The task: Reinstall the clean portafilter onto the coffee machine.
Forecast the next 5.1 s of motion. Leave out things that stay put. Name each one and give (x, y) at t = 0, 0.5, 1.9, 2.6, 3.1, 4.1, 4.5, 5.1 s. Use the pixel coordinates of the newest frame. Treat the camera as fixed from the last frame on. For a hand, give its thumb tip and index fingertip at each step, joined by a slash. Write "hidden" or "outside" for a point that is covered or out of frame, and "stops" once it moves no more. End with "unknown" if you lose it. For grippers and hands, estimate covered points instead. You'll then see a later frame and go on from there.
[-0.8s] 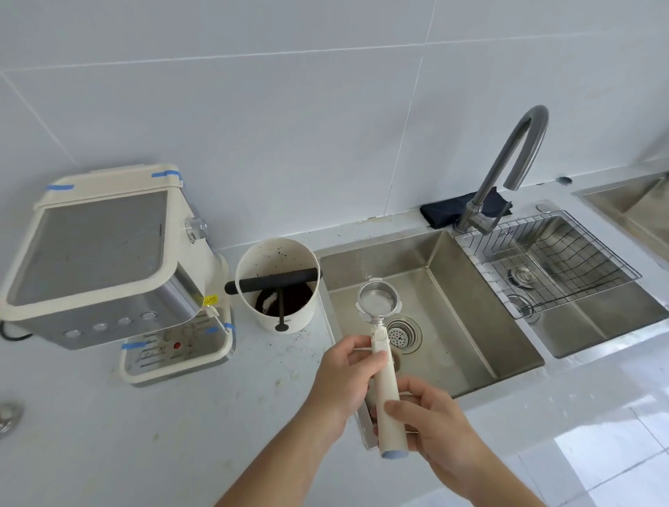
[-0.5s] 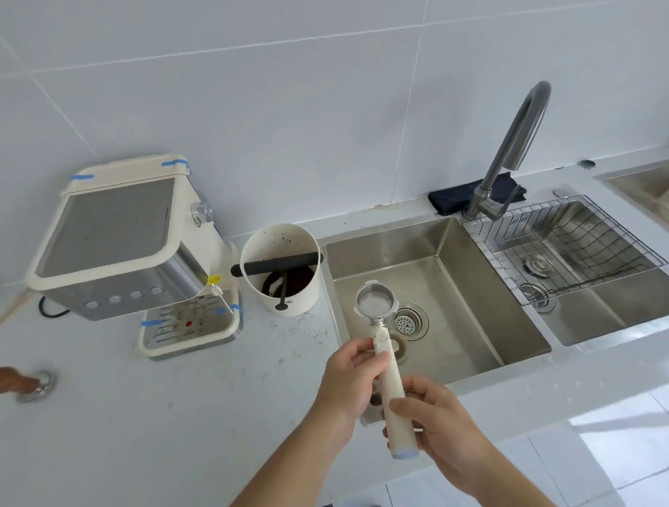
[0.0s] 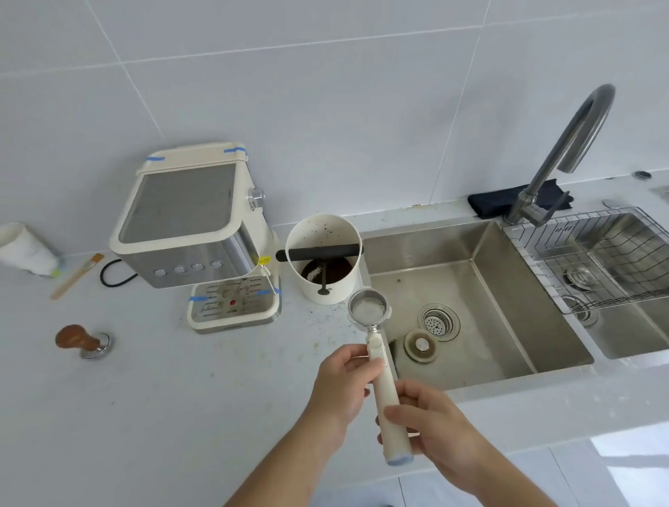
portafilter with cream handle: (382, 376) (270, 381) (197, 344) (199, 316) (195, 304) (152, 295) (154, 299) (168, 305)
left hand: (384, 361)/(381, 353) (272, 367)/(274, 359) (159, 214)/(171, 199) (187, 211)/(201, 194) stops
right hand: (386, 420)/(374, 403) (262, 423)/(264, 403) (182, 373)/(191, 363) (182, 343)/(189, 327) (177, 325)/(184, 305) (131, 298)/(153, 287) (128, 305)/(151, 293) (144, 321)/(159, 296)

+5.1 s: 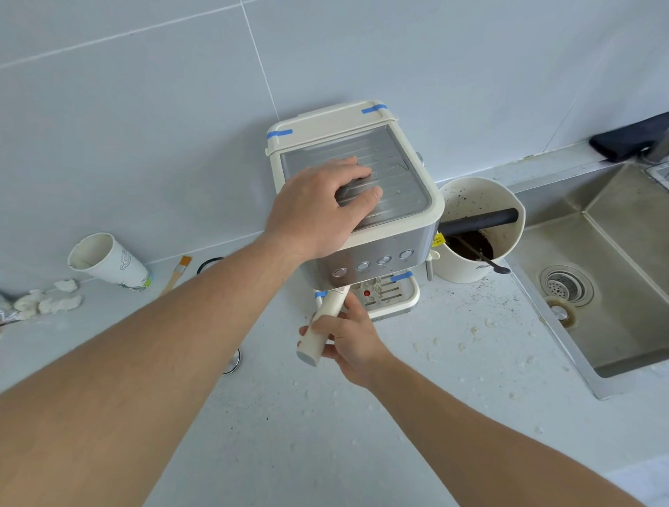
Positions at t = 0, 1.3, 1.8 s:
portafilter with cream handle: (330, 307) (374, 306) (374, 306)
left hand: (377, 185)/(372, 167) (375, 199)/(372, 167) (366, 198)/(365, 175)
right hand: (310, 329)/(316, 297) (363, 340)/(353, 313) (371, 335)/(361, 315)

